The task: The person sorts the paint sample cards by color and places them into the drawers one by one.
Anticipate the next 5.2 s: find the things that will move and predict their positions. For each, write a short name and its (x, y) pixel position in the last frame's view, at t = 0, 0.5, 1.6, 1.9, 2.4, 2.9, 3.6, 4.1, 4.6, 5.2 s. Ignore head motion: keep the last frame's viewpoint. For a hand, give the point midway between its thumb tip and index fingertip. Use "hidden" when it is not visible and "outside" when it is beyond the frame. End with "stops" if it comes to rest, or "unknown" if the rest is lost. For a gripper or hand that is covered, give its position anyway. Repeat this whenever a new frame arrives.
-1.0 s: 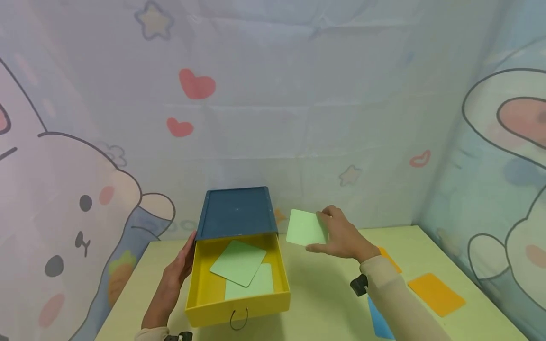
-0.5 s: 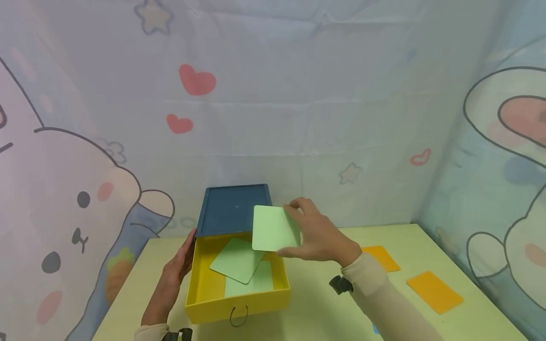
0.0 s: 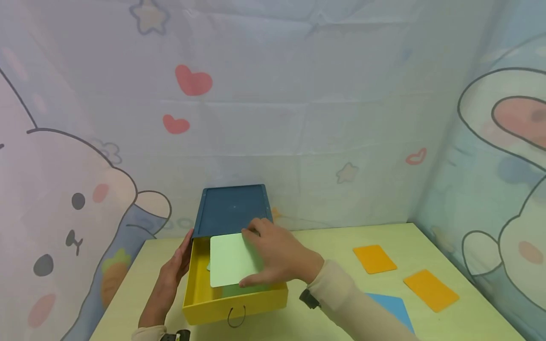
light green paint sample card: (236, 260) (229, 276) (232, 280) (232, 279) (240, 276) stops
yellow drawer with loop handle: (236, 307) (236, 307) (236, 307) (236, 307) (236, 307) (236, 307) (236, 307) (236, 307) (236, 308) (235, 294)
right hand: (241, 252) (236, 267) (238, 271) (238, 271) (237, 264) (255, 253) (248, 305) (234, 318) (231, 308) (232, 295)

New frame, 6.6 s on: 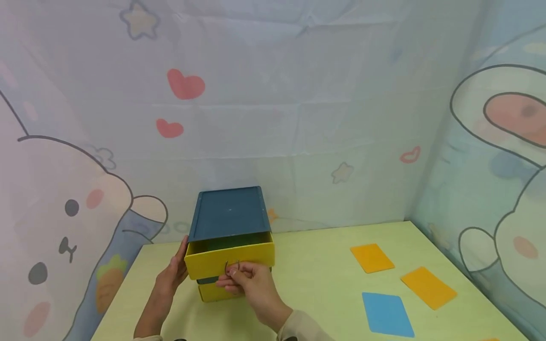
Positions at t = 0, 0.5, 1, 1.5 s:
yellow drawer with loop handle: (230, 261) (230, 256) (230, 252) (230, 249)
right hand: (227, 263) (226, 258) (227, 253) (227, 251)

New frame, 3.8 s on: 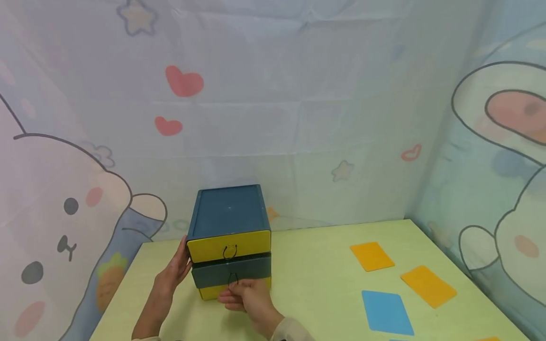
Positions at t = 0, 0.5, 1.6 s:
dark blue drawer with loop handle: (232, 273) (233, 282) (230, 301)
right hand: (228, 279) (229, 291) (228, 315)

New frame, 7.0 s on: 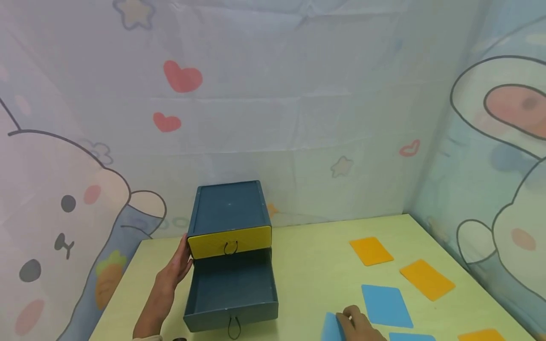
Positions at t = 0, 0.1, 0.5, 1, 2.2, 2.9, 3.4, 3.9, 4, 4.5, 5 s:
blue paint sample card: hidden (330, 328) (314, 306) (293, 284) (237, 284) (231, 285) (232, 289) stops

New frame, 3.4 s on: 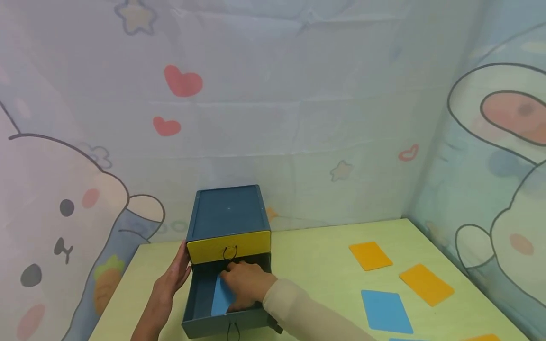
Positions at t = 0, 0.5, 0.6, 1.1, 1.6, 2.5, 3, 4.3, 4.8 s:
blue paint sample card: (386, 312) (386, 312) (386, 312) (386, 312) (386, 312) (388, 312) (391, 313) (370, 292) (343, 283)
right hand: (226, 288) (224, 289) (222, 289) (236, 283) (328, 277) (370, 302) (371, 303) (352, 285) (330, 276)

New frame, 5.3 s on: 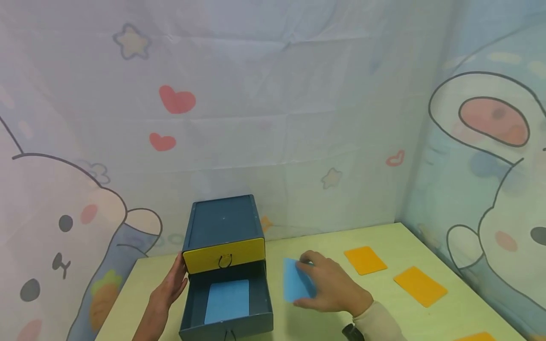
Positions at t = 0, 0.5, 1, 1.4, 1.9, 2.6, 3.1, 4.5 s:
blue paint sample card: (301, 281) (268, 288) (242, 293) (237, 295) (240, 299) stops
right hand: (291, 277) (261, 282) (239, 288) (233, 290) (233, 294) (236, 295) (235, 294) (306, 297)

